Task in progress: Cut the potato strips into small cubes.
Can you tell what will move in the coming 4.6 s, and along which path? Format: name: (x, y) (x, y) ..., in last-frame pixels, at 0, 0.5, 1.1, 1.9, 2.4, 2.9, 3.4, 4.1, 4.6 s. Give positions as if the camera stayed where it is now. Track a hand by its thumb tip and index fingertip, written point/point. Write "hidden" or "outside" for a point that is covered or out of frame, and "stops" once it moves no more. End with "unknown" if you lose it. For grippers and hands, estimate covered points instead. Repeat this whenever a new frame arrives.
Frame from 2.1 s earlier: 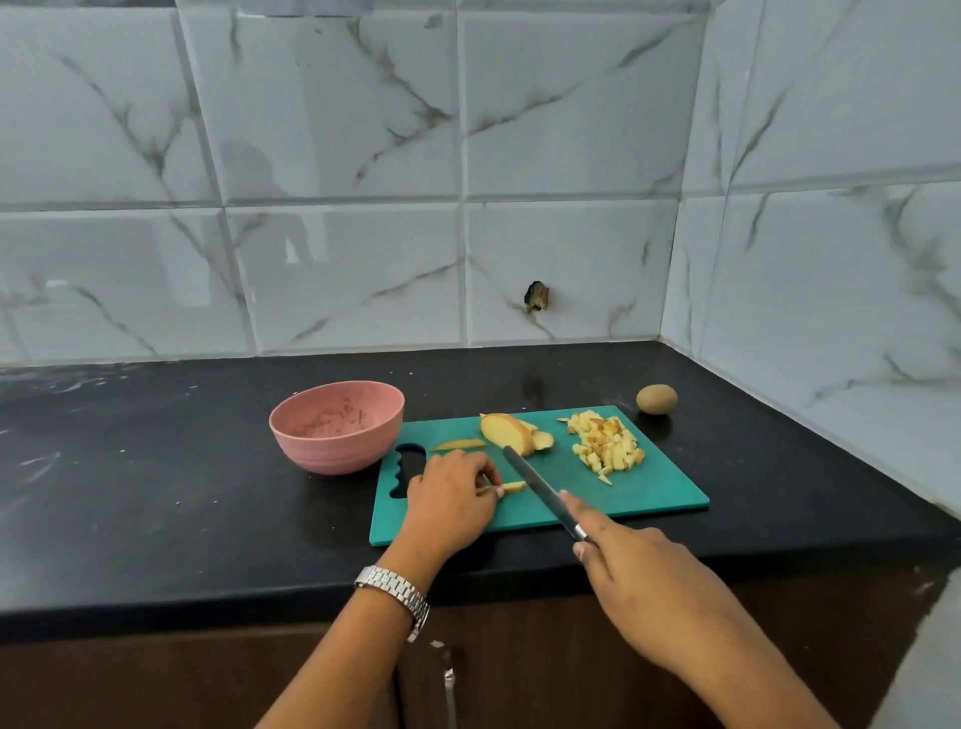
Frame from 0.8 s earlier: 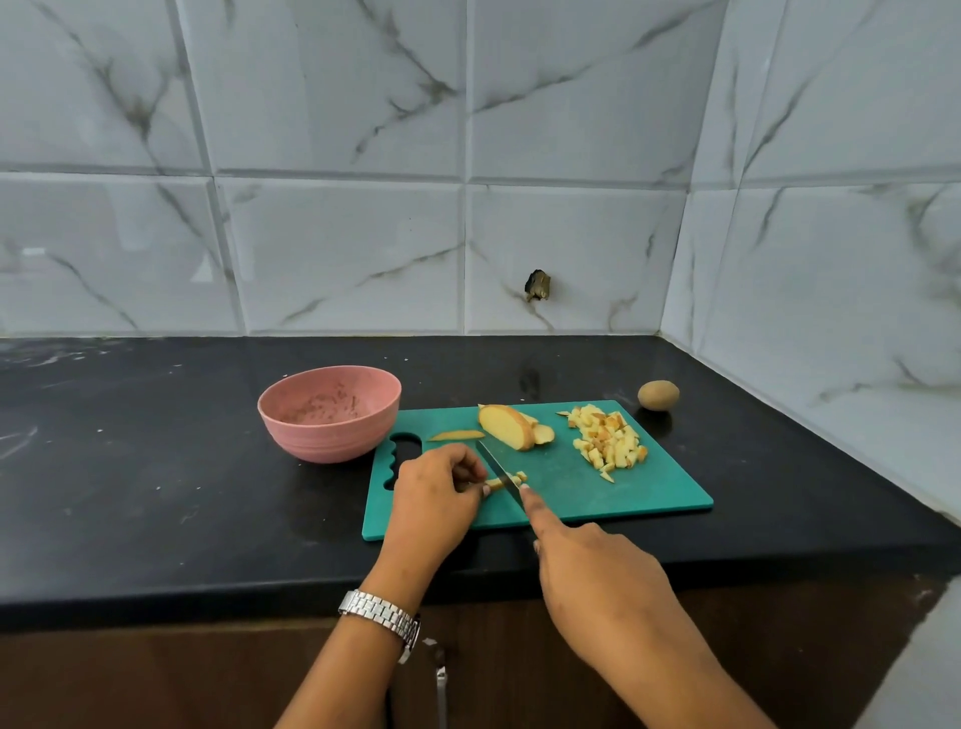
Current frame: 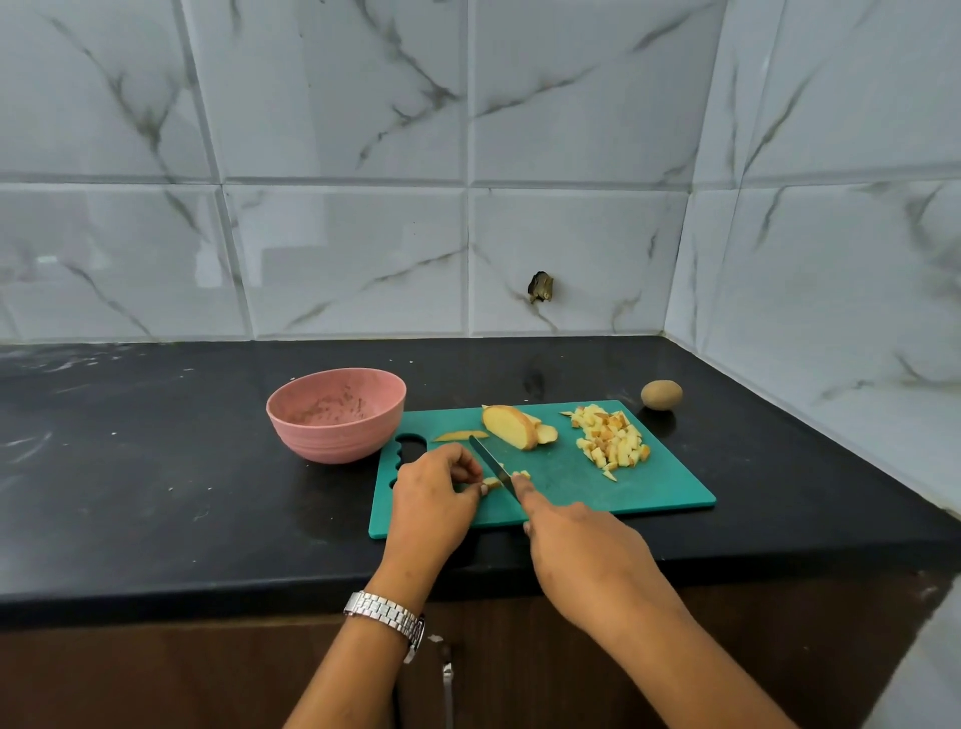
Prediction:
kitchen knife: (505, 479) (501, 481) (492, 478) (484, 487) (506, 472) (538, 487) (578, 488) (610, 491) (600, 485)
potato strip with skin: (459, 436) (459, 436) (459, 436) (459, 436) (459, 436) (475, 435) (474, 435) (473, 438) (482, 448)
left hand: (486, 484)/(486, 475) (473, 485)/(485, 476) (471, 483)/(472, 474) (467, 479)/(455, 465) (478, 482)/(454, 467) (477, 453)/(478, 433) (452, 431)/(474, 421) (457, 446)/(468, 434) (456, 447)/(468, 444)
right hand: (537, 530)/(514, 455) (536, 528)/(509, 455) (531, 527)/(498, 449) (513, 541)/(494, 462) (525, 498)/(512, 449) (554, 514)/(543, 454) (596, 511)/(587, 460) (630, 512)/(621, 465) (618, 509)/(608, 460)

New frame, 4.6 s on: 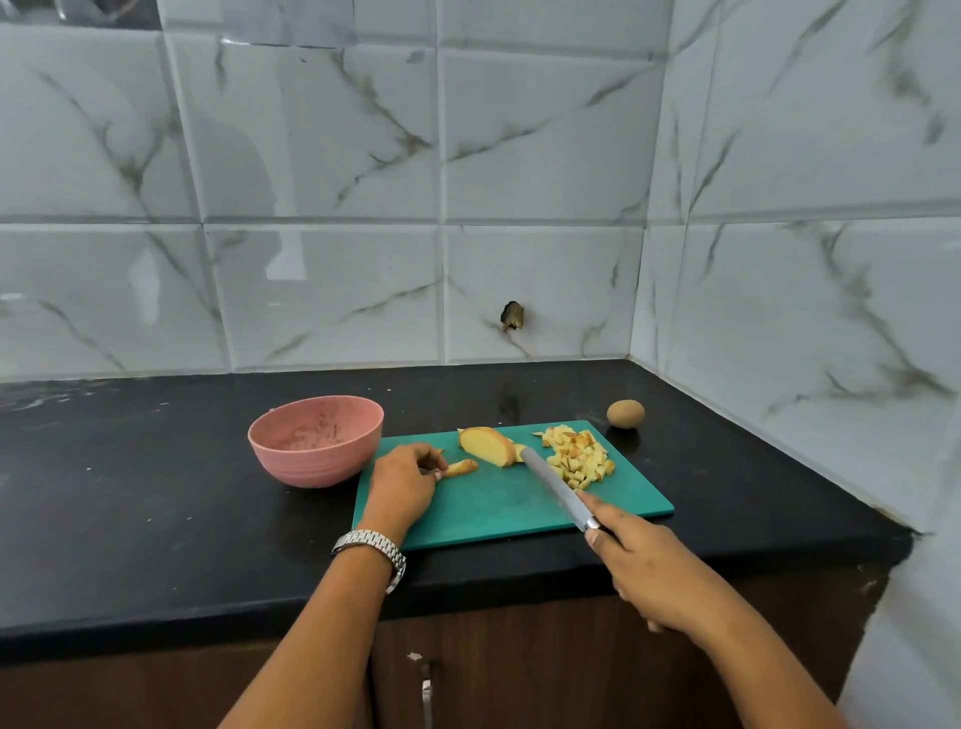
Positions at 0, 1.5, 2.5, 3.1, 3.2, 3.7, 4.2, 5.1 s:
kitchen knife: (566, 498) (540, 492) (537, 489) (505, 486) (493, 480) (560, 490) (532, 519) (512, 505)
potato strip with skin: (458, 469) (455, 471) (456, 481) (450, 481) (452, 481) (466, 494) (480, 506) (470, 505)
left hand: (433, 469)/(444, 466) (431, 458)/(434, 459) (415, 477)/(426, 469) (417, 447)/(432, 435) (420, 448)/(425, 433) (462, 476)/(460, 466) (475, 497)/(473, 477) (465, 501)/(462, 479)
right hand: (583, 519)/(574, 474) (560, 512)/(544, 468) (561, 512)/(539, 466) (529, 495)/(503, 460) (509, 489)/(486, 456) (580, 510)/(560, 461) (548, 545)/(528, 488) (539, 538)/(519, 473)

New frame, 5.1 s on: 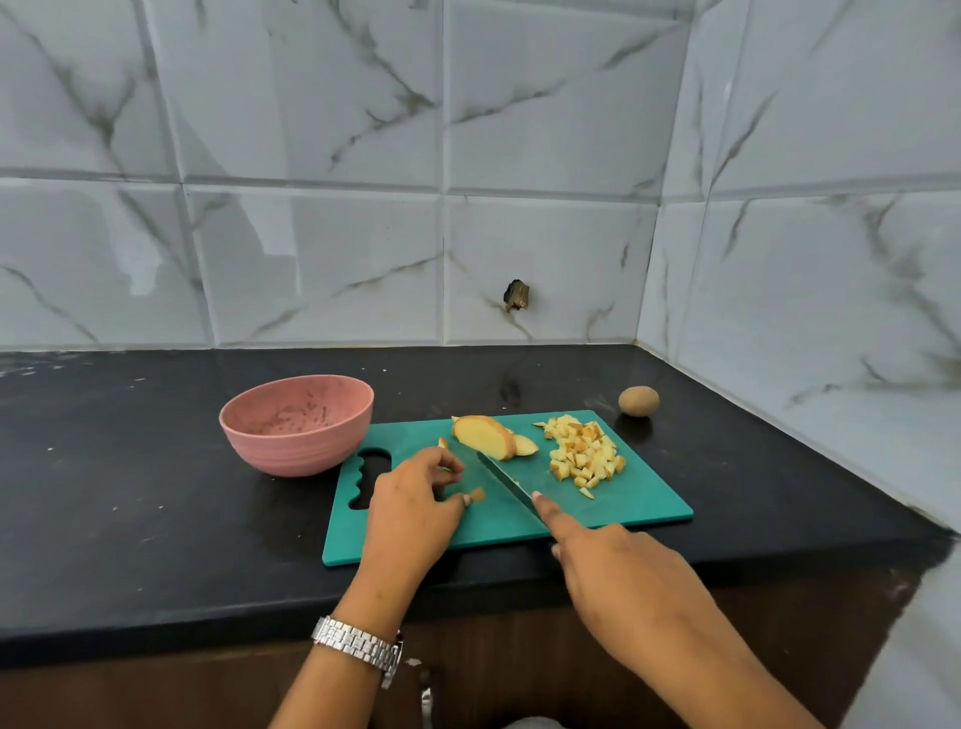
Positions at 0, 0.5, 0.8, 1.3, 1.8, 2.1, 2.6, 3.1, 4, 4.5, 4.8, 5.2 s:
kitchen knife: (526, 499) (500, 516) (496, 514) (568, 489) (567, 505) (570, 497) (519, 498) (510, 493) (535, 503) (505, 502) stops
potato strip with skin: (443, 443) (443, 443) (443, 443) (443, 443) (451, 449) (456, 452) (474, 491) (486, 491) (484, 488) (479, 491) (480, 488) (473, 494)
left hand: (471, 492)/(468, 469) (466, 482)/(465, 482) (464, 482)/(464, 483) (515, 465)/(514, 469) (448, 451)/(448, 442) (451, 454)/(445, 439) (461, 486)/(467, 484) (492, 477)/(488, 476) (491, 477)/(486, 479) (488, 479)/(483, 478) (488, 480)/(474, 486) (466, 481)/(473, 472)
right hand: (556, 536)/(533, 464) (538, 561)/(509, 487) (537, 567)/(502, 487) (585, 517)/(572, 449) (585, 530)/(569, 472) (588, 526)/(573, 465) (535, 530)/(521, 464) (530, 515)/(510, 455) (557, 546)/(541, 472) (535, 548)/(510, 473) (543, 567)/(516, 480) (528, 544)/(508, 475)

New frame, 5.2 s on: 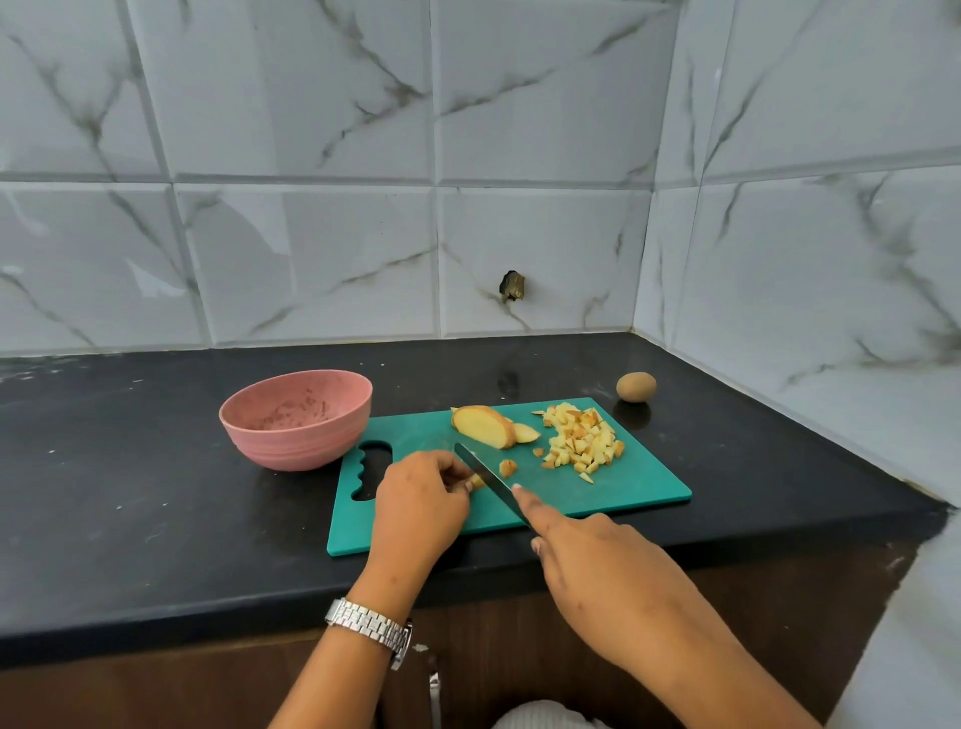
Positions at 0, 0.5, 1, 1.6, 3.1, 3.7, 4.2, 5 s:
kitchen knife: (503, 491) (503, 496) (485, 488) (481, 495) (547, 473) (561, 482) stops
left hand: (467, 470)/(473, 461) (470, 471)/(466, 471) (469, 469)/(463, 470) (455, 474)/(460, 470) (510, 457)/(504, 462) (501, 426)/(504, 410) (494, 436)/(502, 410) (463, 422)/(470, 414)
right hand: (530, 528)/(508, 462) (541, 538)/(511, 464) (522, 538)/(493, 462) (523, 548)/(490, 465) (566, 507)/(551, 442) (578, 509)/(560, 453) stops

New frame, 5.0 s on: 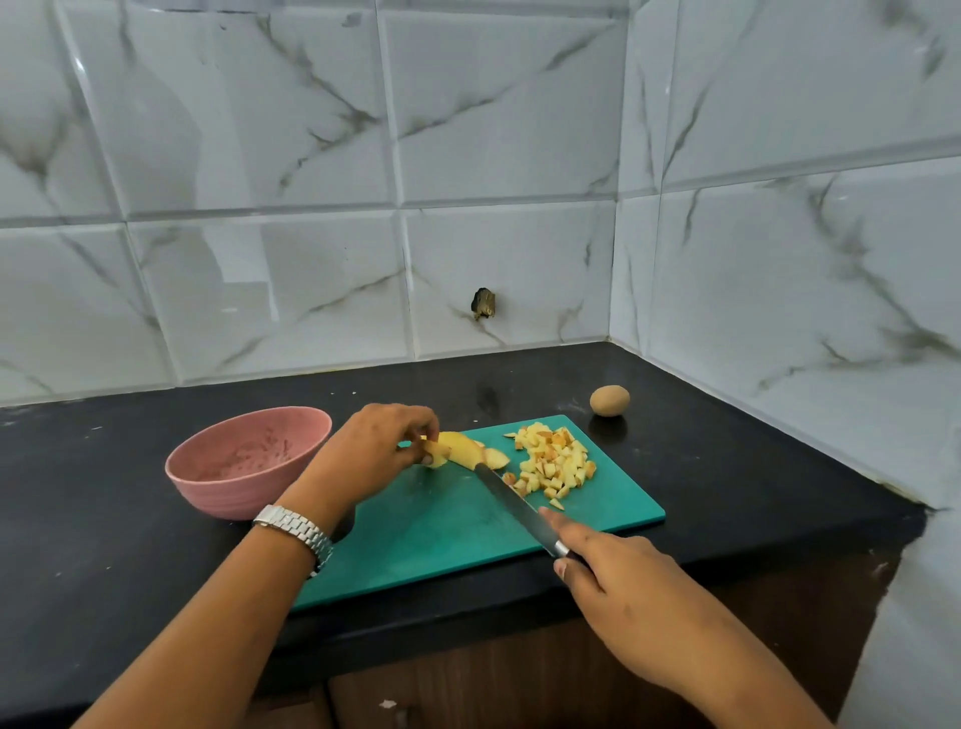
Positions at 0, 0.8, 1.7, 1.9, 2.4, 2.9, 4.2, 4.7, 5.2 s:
kitchen knife: (529, 517) (462, 499) (439, 483) (430, 476) (454, 520) (521, 544) (526, 516) (493, 517) (482, 502)
large potato slice: (432, 451) (435, 487) (430, 490) (429, 490) (428, 491) (428, 490) (417, 456) (393, 476) (393, 476)
pale potato strip: hidden hidden hidden hidden (446, 488) (452, 487) (459, 503) (470, 506) (471, 508)
left hand: (428, 453)/(433, 445) (452, 506)/(423, 446) (451, 506)/(420, 449) (447, 505)/(421, 448) (450, 505)/(419, 453) (461, 516)/(425, 456) (456, 500)/(449, 493) (471, 498)/(467, 488) (466, 495)/(464, 486)
right hand: (545, 548)/(531, 483) (476, 531)/(461, 462) (476, 546)/(441, 462) (456, 532)/(434, 462) (502, 609)/(463, 510) (548, 571)/(522, 506) (545, 541)/(531, 480) (532, 573)/(506, 488) (522, 564)/(494, 477)

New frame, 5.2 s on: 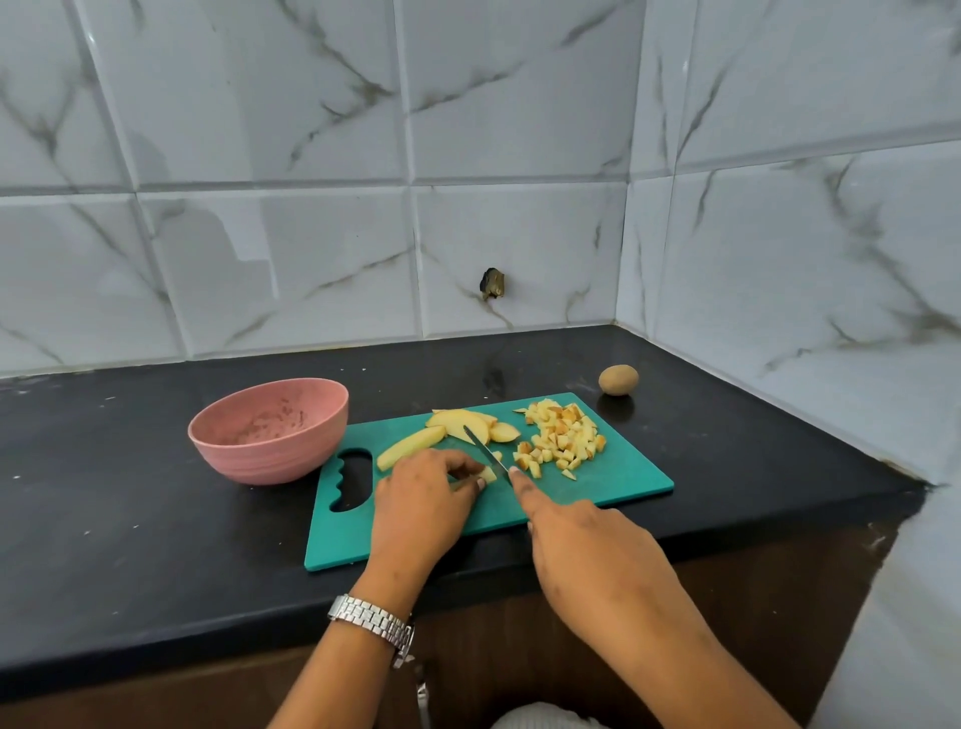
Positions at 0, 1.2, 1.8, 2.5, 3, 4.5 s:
kitchen knife: (500, 469) (486, 476) (484, 475) (475, 464) (469, 468) (460, 477)
pale potato strip: (486, 476) (483, 477) (480, 480) (474, 480) (468, 483) (461, 476)
left hand: (482, 465)/(479, 457) (476, 469)/(477, 460) (467, 466)/(469, 457) (467, 467)/(466, 463) (459, 467)/(459, 466) (453, 468)/(454, 465)
right hand: (538, 528)/(511, 446) (526, 538)/(495, 455) (519, 540)/(496, 455) (510, 526)/(484, 443) (505, 527)/(476, 447) (497, 543)/(470, 458)

